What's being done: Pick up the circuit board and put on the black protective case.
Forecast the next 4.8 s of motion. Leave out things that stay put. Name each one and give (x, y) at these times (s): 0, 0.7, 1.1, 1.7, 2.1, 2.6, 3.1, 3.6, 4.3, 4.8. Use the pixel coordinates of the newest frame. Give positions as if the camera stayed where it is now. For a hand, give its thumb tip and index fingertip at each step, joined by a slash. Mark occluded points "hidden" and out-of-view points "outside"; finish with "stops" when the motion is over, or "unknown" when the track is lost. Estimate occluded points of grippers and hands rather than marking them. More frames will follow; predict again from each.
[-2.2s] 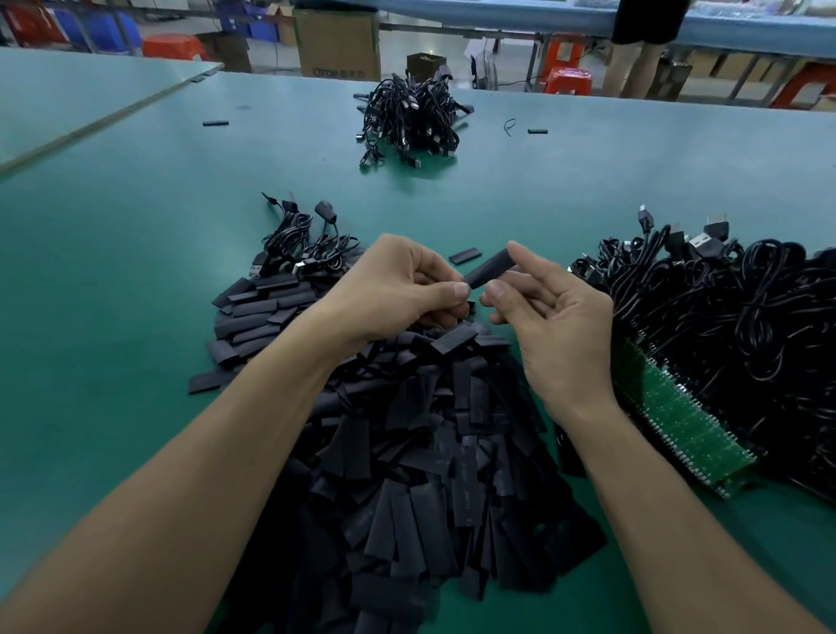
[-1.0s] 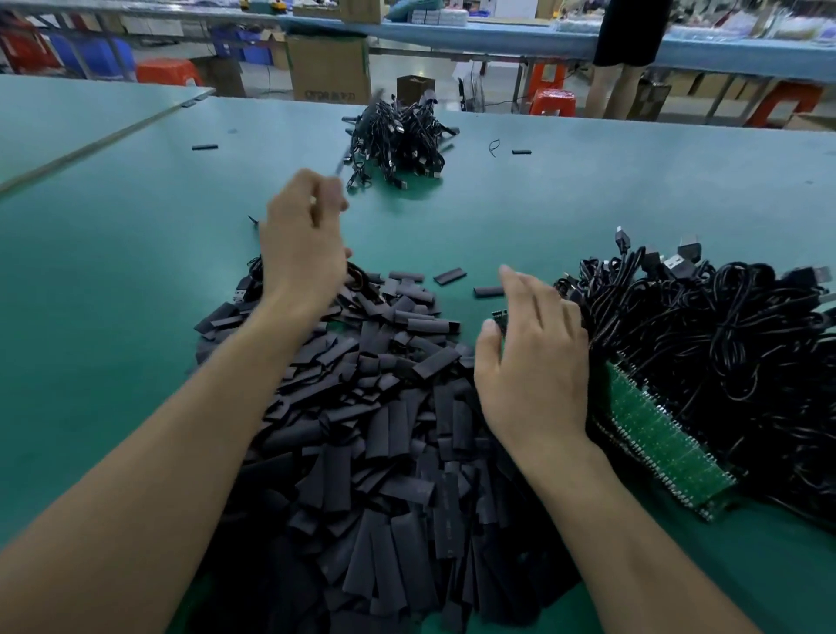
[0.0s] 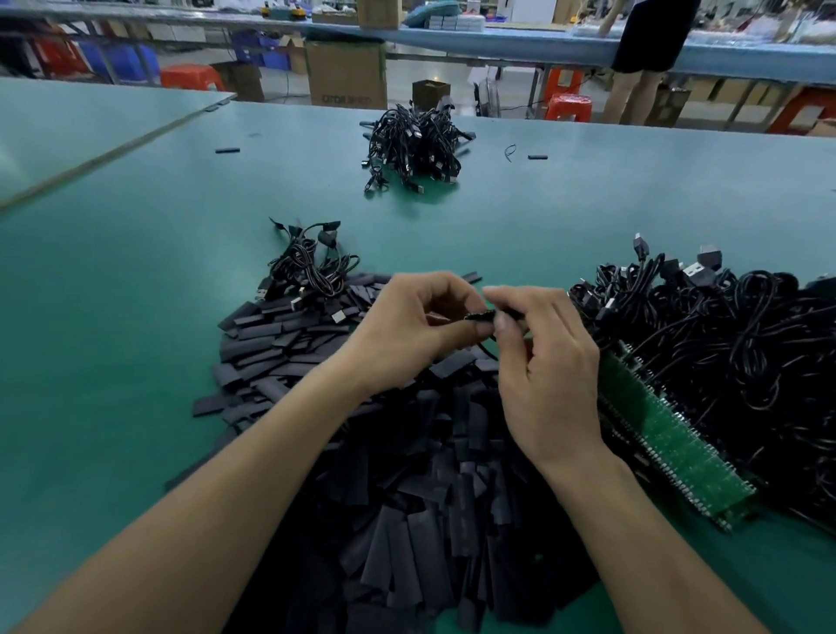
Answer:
black cable with small circuit board: (479, 316) (472, 316) (468, 320) (375, 228) (375, 242) (441, 255) (468, 299) (476, 304) (462, 284) (462, 288)
black cable with small circuit board: (498, 314) (486, 319) (479, 325) (488, 311) (494, 301) stops
left hand: (488, 331)/(483, 317) (479, 333)/(462, 323) (474, 337)/(462, 329) (374, 184)/(373, 191) (414, 213)/(428, 191) (420, 261)/(425, 258) (453, 304)/(452, 288) (455, 311)/(454, 299) (444, 295)/(442, 287) (445, 296)/(442, 288)
right hand: (511, 315)/(495, 291) (489, 319)/(477, 305) (482, 321)/(475, 313) (530, 305)/(532, 267) (468, 389)/(454, 390) (479, 477)/(472, 430) (486, 330)/(480, 318) (494, 329)/(506, 296) (471, 365)/(470, 339) (460, 444)/(468, 407)

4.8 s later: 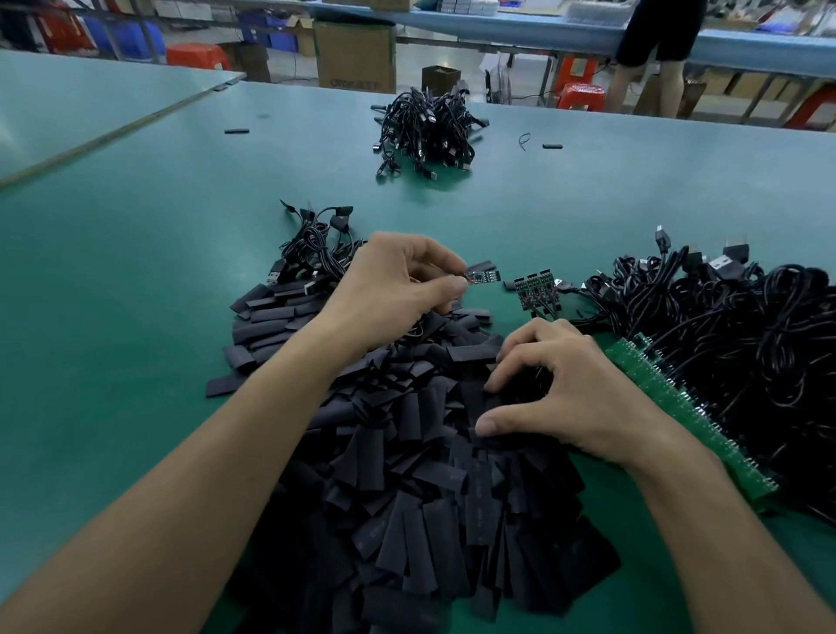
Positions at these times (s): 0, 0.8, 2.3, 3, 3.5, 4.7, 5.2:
black cable with small circuit board: (481, 276) (493, 287) (503, 316) (505, 312) (507, 318) (501, 306) (513, 278)
black protective sleeve: hidden (543, 310) (539, 321) (542, 316) (547, 324) (521, 296) (580, 274)
left hand: (462, 283)/(459, 275) (473, 293)/(469, 284) (493, 322)/(490, 302) (488, 309)/(482, 326) (491, 317)/(484, 332) (492, 309)/(487, 323) (480, 324)/(485, 311)
right hand: (478, 433)/(484, 396) (526, 316)/(528, 292) (511, 323)/(515, 299) (520, 317)/(526, 294) (518, 319)/(518, 301) (533, 303)/(545, 274) (602, 280)/(613, 278)

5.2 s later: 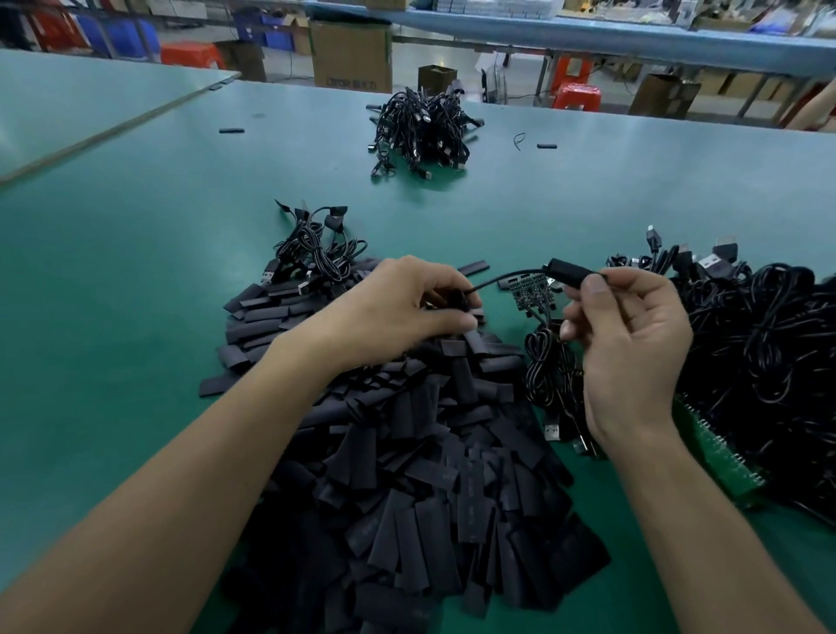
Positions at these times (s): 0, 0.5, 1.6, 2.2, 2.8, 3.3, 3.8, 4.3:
black cable with small circuit board: (503, 277) (327, 211) (317, 232) hidden hidden hidden hidden hidden
black cable with small circuit board: (521, 295) (521, 295) (473, 268) (463, 254) (455, 242) (365, 162) (474, 219) (406, 159)
black cable with small circuit board: (533, 293) (533, 293) (490, 264) (479, 253) (505, 246) (548, 208) (518, 199) (646, 194)
black cable with small circuit board: (545, 290) (545, 290) (506, 262) (494, 253) (509, 250) (560, 215) (534, 201) (660, 197)
left hand: (473, 323)/(478, 310) (324, 198)/(322, 212) (498, 293)/(471, 282) (472, 279)/(456, 282) (464, 261)/(468, 271) (380, 172)/(377, 184) (477, 230)/(463, 236) (409, 150)/(413, 156)
right hand: (593, 279)/(604, 277) (505, 340)/(514, 315) (508, 275)/(517, 265) (474, 261)/(465, 269) (497, 250)/(487, 264) (531, 211)/(533, 227) (502, 202)/(514, 215) (628, 191)/(637, 199)

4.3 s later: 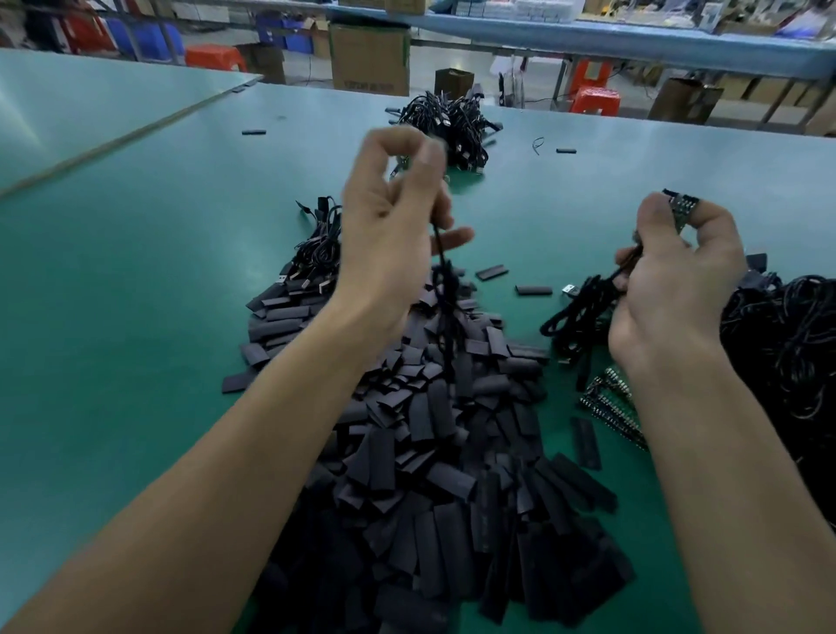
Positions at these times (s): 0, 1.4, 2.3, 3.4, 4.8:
black cable with small circuit board: (434, 163) (435, 185) (462, 242) (495, 267) (493, 266)
black protective sleeve: hidden hidden (497, 269) (541, 275) (523, 269)
black cable with small circuit board: (673, 201) hidden (457, 325) stops
black cable with small circuit board: (687, 205) hidden (465, 318) stops
left hand: (434, 155)/(438, 161) (418, 172)/(432, 175) (433, 240)/(441, 239) (469, 264)/(476, 265) (483, 267)/(486, 282)
right hand: (653, 198)/(663, 207) (374, 371)/(405, 363) (490, 266)/(498, 254) (504, 276)/(524, 245) (487, 280)/(502, 251)

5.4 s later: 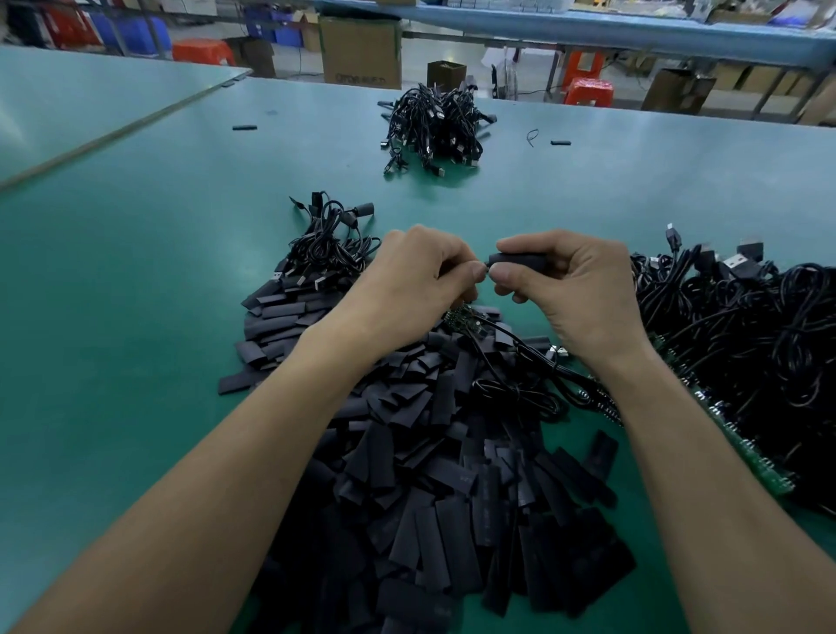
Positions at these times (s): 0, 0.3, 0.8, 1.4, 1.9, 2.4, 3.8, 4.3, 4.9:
black cable with small circuit board: (489, 264) (480, 254) (483, 257) (481, 230) (345, 215) (325, 230) hidden hidden hidden
black protective sleeve: (520, 263) (506, 241) (504, 230) (555, 190) hidden hidden hidden hidden hidden
black cable with small circuit board: (456, 322) (456, 322) (456, 322) (456, 322) (460, 306) (489, 221) (419, 182) (465, 230) (470, 240)
black cable with small circuit board: (464, 315) (464, 315) (464, 315) (464, 315) (466, 298) (504, 216) hidden (510, 319) (510, 319)
left hand: (479, 262)/(479, 284) (475, 256)/(473, 278) (485, 259)/(488, 275) (471, 260)/(468, 270) (351, 228)/(339, 214) (503, 230)/(489, 238) (409, 190)/(418, 157) (452, 231)/(456, 229) (453, 234)/(462, 234)
right hand: (489, 271)/(498, 241) (508, 242)/(536, 205) (501, 238)/(519, 200) (572, 207)/(582, 186) (459, 306)/(465, 308) (497, 233)/(510, 233) (416, 369)/(401, 351) (503, 227)/(504, 227) (481, 258)/(496, 228)

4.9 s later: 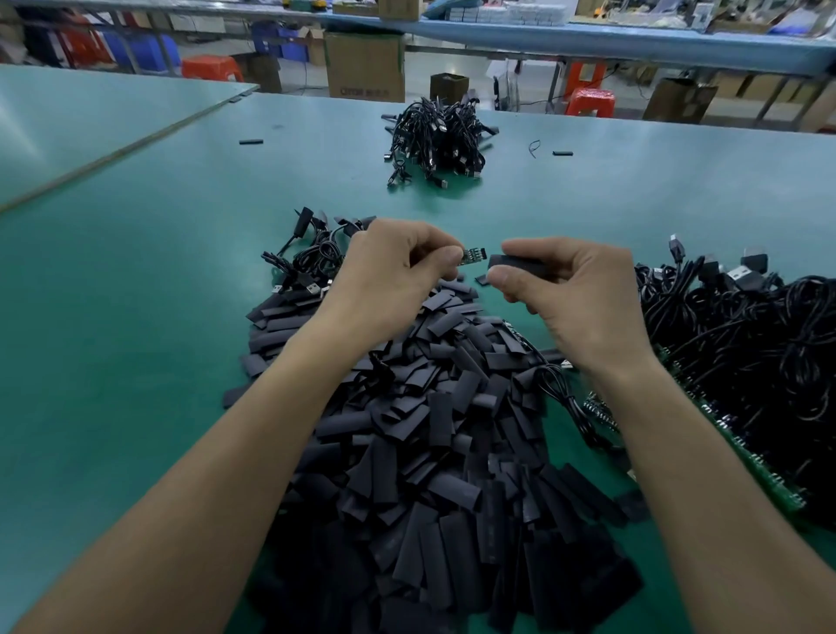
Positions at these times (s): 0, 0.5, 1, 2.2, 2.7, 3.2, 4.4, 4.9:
black cable with small circuit board: (473, 255) (482, 251) (483, 254) (487, 264) (485, 268) (479, 253) (424, 231) (355, 249)
black protective sleeve: (520, 267) (526, 259) (524, 259) (522, 266) (519, 260) (505, 232) (484, 200) hidden
black cable with small circuit board: (513, 333) (513, 333) (513, 333) (513, 333) (513, 333) (513, 333) (513, 333) (515, 309)
left hand: (456, 248)/(464, 249) (469, 241)/(475, 255) (473, 249)/(480, 255) (475, 260)/(470, 283) (480, 272)/(482, 293) (475, 255)/(484, 275) (438, 260)/(414, 234) (371, 255)/(340, 234)
right hand: (484, 272)/(498, 242) (493, 263)/(508, 238) (487, 268)/(506, 236) (490, 279)/(503, 245) (487, 275)/(503, 226) (500, 247)/(524, 202) (573, 232)/(563, 218) (542, 347)/(528, 325)

